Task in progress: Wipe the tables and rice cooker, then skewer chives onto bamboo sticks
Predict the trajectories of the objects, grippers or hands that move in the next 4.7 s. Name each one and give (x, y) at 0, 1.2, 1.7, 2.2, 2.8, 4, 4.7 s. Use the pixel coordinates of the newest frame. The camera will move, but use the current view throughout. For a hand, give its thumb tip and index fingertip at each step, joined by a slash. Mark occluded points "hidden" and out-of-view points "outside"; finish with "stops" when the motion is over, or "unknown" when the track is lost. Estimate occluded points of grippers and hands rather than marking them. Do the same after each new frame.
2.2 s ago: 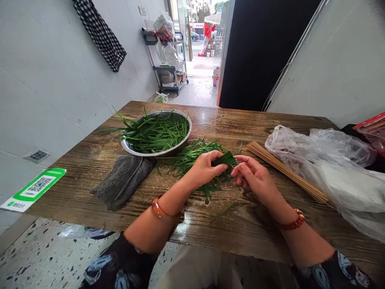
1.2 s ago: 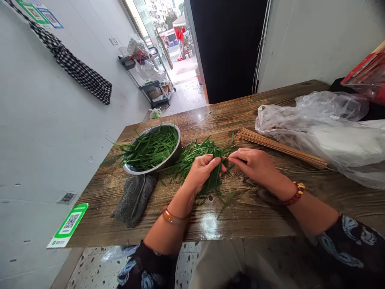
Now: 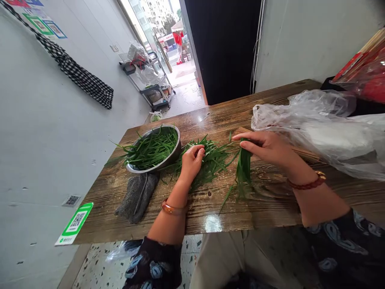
bamboo skewer threaded with chives: (244, 163) (240, 168) (235, 165) (232, 161) (213, 176) (218, 168) (218, 168)
left hand: (204, 150)/(206, 148) (214, 153)/(217, 157) (226, 141)/(219, 141) (217, 148)/(215, 149) (213, 153)/(214, 151) (218, 152)/(216, 146) (216, 152)/(215, 145)
right hand: (240, 143)/(234, 141) (241, 145)/(236, 147) (237, 146)/(235, 146) (238, 143)/(237, 144) (217, 158)/(220, 158) (222, 155)/(219, 154) (221, 156)/(218, 154)

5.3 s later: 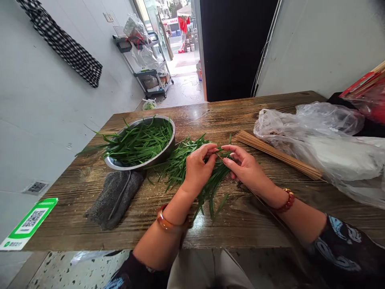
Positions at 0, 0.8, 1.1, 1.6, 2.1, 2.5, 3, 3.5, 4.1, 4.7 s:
bamboo skewer threaded with chives: (217, 174) (217, 174) (217, 174) (219, 172) (214, 175) (213, 180) stops
pile of loose green chives: (183, 158) (183, 158) (183, 158) (183, 158) (183, 158) (198, 160) (197, 156) (199, 159) stops
left hand: (214, 156)/(219, 147) (215, 156)/(217, 155) (214, 157)/(217, 157) (216, 158)/(220, 159) (204, 150)/(209, 149) (193, 148)/(193, 143) (188, 146)/(190, 141) (188, 140)/(191, 139) (197, 155)/(195, 147) (207, 156)/(200, 143)
right hand: (222, 160)/(220, 150) (223, 160)/(219, 151) (223, 160)/(220, 148) (223, 159)/(222, 143) (222, 159)/(222, 160) (218, 166)/(221, 171) stops

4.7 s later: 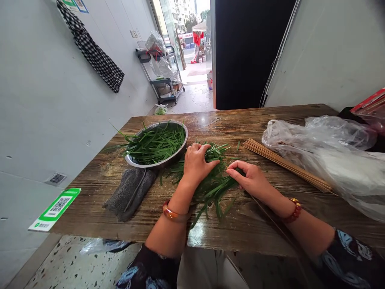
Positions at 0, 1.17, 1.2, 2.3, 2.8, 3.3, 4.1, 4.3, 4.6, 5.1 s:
bamboo skewer threaded with chives: (221, 184) (226, 176) (226, 176) (223, 179) (225, 178) stops
pile of loose green chives: (209, 161) (195, 158) stops
left hand: (216, 160)/(210, 147) (222, 159)/(225, 158) (223, 159)/(225, 159) (225, 161)/(228, 161) (226, 161)/(228, 160) (227, 161)/(230, 160) (226, 160)/(229, 159) (226, 160)/(228, 159) (226, 161)/(228, 160) (230, 164)/(236, 166)
right hand: (228, 171)/(229, 176) (233, 162)/(230, 163) (233, 162)/(230, 163) (231, 164)/(226, 164) (232, 164)/(226, 162) (233, 163)/(227, 161) (233, 163)/(227, 161) (233, 162)/(229, 160) (234, 162)/(231, 148) (233, 161)/(235, 158)

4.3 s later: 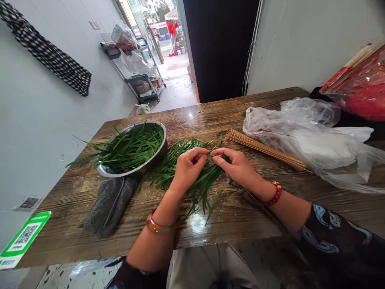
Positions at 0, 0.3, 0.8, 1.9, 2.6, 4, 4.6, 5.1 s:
bamboo skewer threaded with chives: (210, 173) (211, 174) (210, 174) (207, 180) (206, 180) (206, 184) stops
pile of loose green chives: (176, 160) (176, 160) (176, 160) (194, 159) (191, 159) (194, 161) (195, 158) (192, 161)
left hand: (207, 157)/(210, 155) (207, 158)/(209, 156) (211, 161)/(217, 162) (191, 158)/(186, 150) (181, 144)/(182, 137) (191, 154)/(190, 147) (189, 151)/(192, 145) (179, 146)/(175, 134)
right hand: (214, 158)/(210, 156) (214, 158)/(210, 144) (213, 157)/(216, 154) (210, 164)/(217, 166) (209, 165)/(216, 167) (209, 168)/(216, 169) stops

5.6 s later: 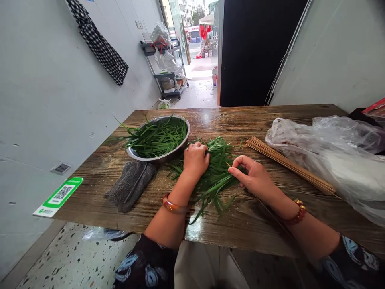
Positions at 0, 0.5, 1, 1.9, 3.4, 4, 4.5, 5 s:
pile of loose green chives: (214, 157) (213, 156) (213, 158) (213, 156) (202, 157) stops
left hand: (208, 153)/(208, 151) (204, 150)/(203, 142) (217, 149)/(210, 133) (205, 145)/(208, 144) (215, 154)/(216, 156) (222, 155)/(222, 159) (215, 150)/(220, 153) (215, 159)/(217, 160)
right hand: (229, 169)/(234, 171) (228, 168)/(234, 172) (229, 168)/(234, 172) (229, 168)/(235, 171) (228, 168)/(228, 166) stops

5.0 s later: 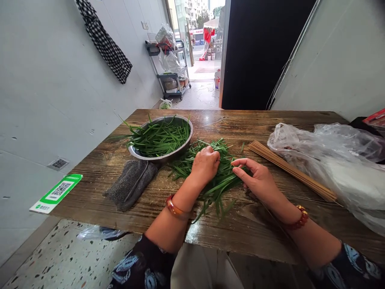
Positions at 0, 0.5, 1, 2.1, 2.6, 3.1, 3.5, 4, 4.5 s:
left hand: (217, 161)/(218, 162) (225, 159)/(228, 156) (231, 161)/(231, 162) (230, 163)/(232, 162) (234, 168)/(238, 171) (213, 149)/(216, 150) (211, 156)/(213, 156) (217, 154)/(219, 156) (220, 156)/(225, 157)
right hand: (233, 169)/(232, 166) (234, 167)/(232, 165) (234, 167)/(231, 164) (236, 165)/(234, 154) (235, 165)/(236, 162) (232, 170)/(234, 171) (232, 170)/(234, 171) (232, 169)/(233, 170) (233, 168)/(231, 166)

